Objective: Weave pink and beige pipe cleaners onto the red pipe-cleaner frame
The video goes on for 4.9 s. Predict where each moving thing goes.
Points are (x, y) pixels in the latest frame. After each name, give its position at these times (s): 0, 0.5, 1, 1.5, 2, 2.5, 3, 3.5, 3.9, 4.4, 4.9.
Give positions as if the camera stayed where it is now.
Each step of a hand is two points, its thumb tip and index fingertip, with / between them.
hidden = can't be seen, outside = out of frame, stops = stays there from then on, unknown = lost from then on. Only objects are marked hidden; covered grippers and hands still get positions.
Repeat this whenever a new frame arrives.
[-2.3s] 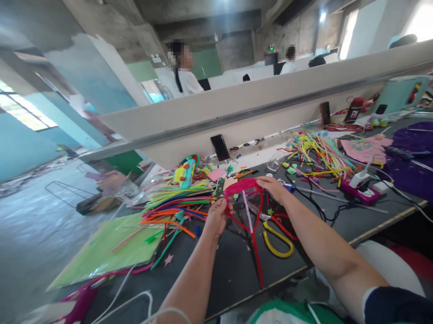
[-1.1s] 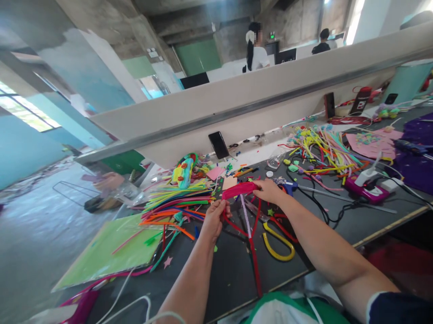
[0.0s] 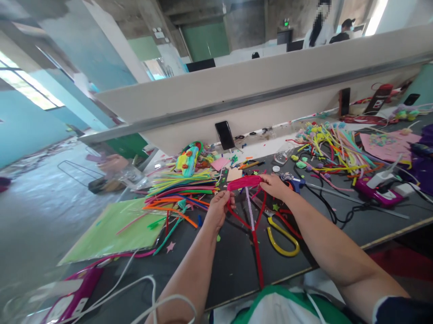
red pipe-cleaner frame with pink weaving: (250, 209) (250, 210) (247, 214) (248, 214) (250, 213) (248, 218) (252, 212) (244, 213) (237, 210) (231, 205) (230, 202)
left hand: (230, 192)/(233, 195) (219, 188)/(234, 196) (229, 192)/(234, 192) (231, 193)/(232, 194) (232, 193)/(234, 194) (228, 191)/(237, 195) (247, 201)/(252, 200) (244, 201)/(246, 201) (234, 196)/(237, 196) (223, 194)/(227, 191) (195, 185)/(199, 180)
right hand: (262, 183)/(256, 184) (260, 182)/(254, 183) (256, 186)/(249, 186) (258, 186)/(249, 181) (258, 185)/(250, 183) (258, 182)/(253, 182) (260, 178)/(255, 177) (259, 178)/(252, 178) (258, 177)/(253, 169) (240, 217)/(233, 210) (239, 211)/(235, 203)

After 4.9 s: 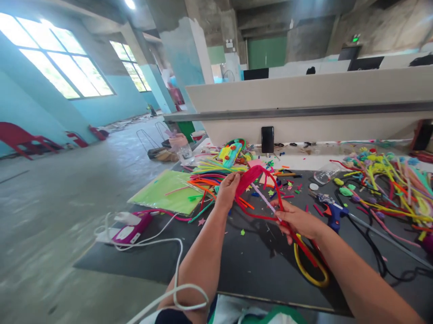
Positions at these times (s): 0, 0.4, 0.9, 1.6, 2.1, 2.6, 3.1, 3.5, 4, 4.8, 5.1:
red pipe-cleaner frame with pink weaving: (267, 202) (267, 205) (271, 207) (296, 196) (290, 193) (289, 193) (286, 190) (290, 195) stops
left hand: (240, 176)/(243, 173) (244, 179)/(246, 176) (248, 182)/(250, 179) (270, 194)/(272, 193) (270, 192)/(270, 195) (268, 191)/(272, 190) (288, 211)/(289, 203) (290, 216)/(291, 209) (286, 213)/(288, 206) stops
right hand: (275, 214)/(270, 205) (274, 210)/(271, 213) (278, 203)/(276, 210) (308, 183)/(304, 182) (308, 184)/(301, 180) (311, 185)/(304, 183) (310, 185)/(307, 182) (313, 185)/(315, 174) (312, 188)/(312, 176) (316, 188)/(312, 180) (317, 188)/(313, 181)

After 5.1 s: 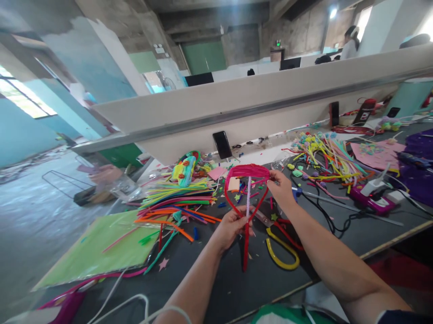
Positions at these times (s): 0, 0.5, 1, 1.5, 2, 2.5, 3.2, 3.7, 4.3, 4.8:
red pipe-cleaner frame with pink weaving: (248, 196) (247, 197) (251, 205) (249, 211) (246, 214) (249, 213) stops
left hand: (248, 218)/(251, 210) (247, 218)/(251, 210) (241, 213)/(246, 208) (227, 203)/(231, 203) (226, 203)/(228, 204) (227, 205)/(231, 206) stops
right hand: (269, 181)/(265, 175) (272, 174)/(266, 172) (267, 177)/(265, 177) (261, 182)/(258, 176) (259, 185)/(253, 180) (260, 184)/(256, 179) (260, 185)/(255, 180) (260, 182)/(256, 181) (259, 186)/(258, 187) (261, 182)/(258, 184)

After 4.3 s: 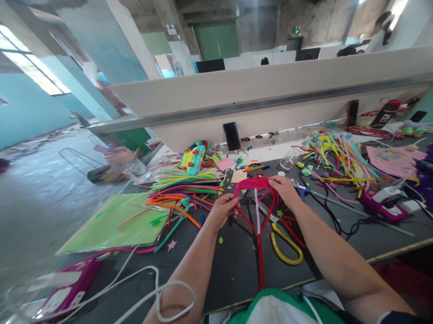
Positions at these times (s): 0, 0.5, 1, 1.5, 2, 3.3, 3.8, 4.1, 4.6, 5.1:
red pipe-cleaner frame with pink weaving: (258, 211) (257, 210) (256, 218) (253, 220) (254, 220) (259, 216) (274, 214) (284, 212) (302, 209) (265, 216)
left hand: (238, 199)/(239, 200) (237, 199)/(238, 200) (233, 193)/(234, 195) (232, 194)/(233, 196) (233, 195)/(233, 197) (233, 197)/(237, 191) (233, 197)/(239, 190) (233, 197)/(238, 190) (233, 197)/(239, 190) (241, 200)/(244, 200)
right hand: (268, 181)/(266, 182) (271, 178)/(267, 180) (265, 185)/(263, 184) (262, 188)/(266, 191) (263, 187)/(266, 191) (268, 180)/(268, 184) unknown

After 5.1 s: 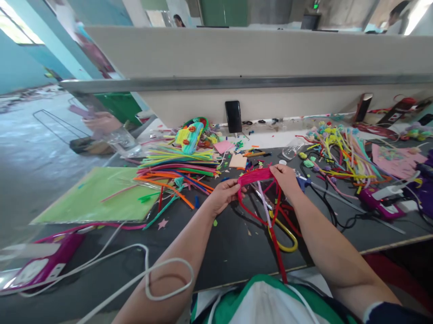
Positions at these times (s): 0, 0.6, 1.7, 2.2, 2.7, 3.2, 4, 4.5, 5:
red pipe-cleaner frame with pink weaving: (265, 203) (260, 205) (254, 201) (254, 199) (254, 198) (252, 199) (252, 197) (251, 196) (250, 195)
left hand: (241, 185)/(244, 185) (241, 184)/(240, 187) (234, 181)/(234, 180) (234, 179)/(234, 178) (234, 179)/(234, 178) (233, 179)/(233, 178) (231, 179)/(230, 176) (229, 177)/(229, 176) (227, 176)/(226, 175)
right hand: (272, 167)/(270, 172) (268, 171)/(269, 175) (270, 174)/(264, 173) (266, 174)/(264, 178) (266, 171)/(264, 176) (265, 187)/(263, 185) (264, 179)/(261, 176) (263, 182)/(260, 178) (262, 180)/(261, 180)

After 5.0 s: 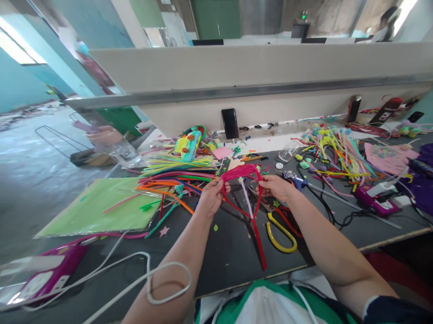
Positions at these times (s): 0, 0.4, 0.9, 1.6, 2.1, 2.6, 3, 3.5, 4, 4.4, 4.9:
red pipe-cleaner frame with pink weaving: (248, 198) (247, 199) (251, 203) (253, 204) (249, 205) (251, 205) (248, 205) (247, 206) (248, 207) stops
left hand: (225, 181)/(224, 180) (225, 181)/(225, 180) (230, 184)/(231, 182) (236, 189)/(236, 182) (234, 188)/(233, 181) (235, 188)/(234, 182) (234, 187)/(233, 181) (230, 183)/(232, 181) (231, 184)/(233, 181) (235, 187)/(236, 183) (229, 185)/(231, 182)
right hand: (258, 184)/(258, 183) (256, 188)/(255, 186) (267, 176)/(263, 174) (265, 185)/(258, 175) (264, 184)/(256, 176) (263, 184)/(257, 178) (263, 187)/(254, 179) (267, 174)/(260, 175) (268, 171)/(261, 172) (263, 178)/(260, 176) (264, 180)/(262, 179)

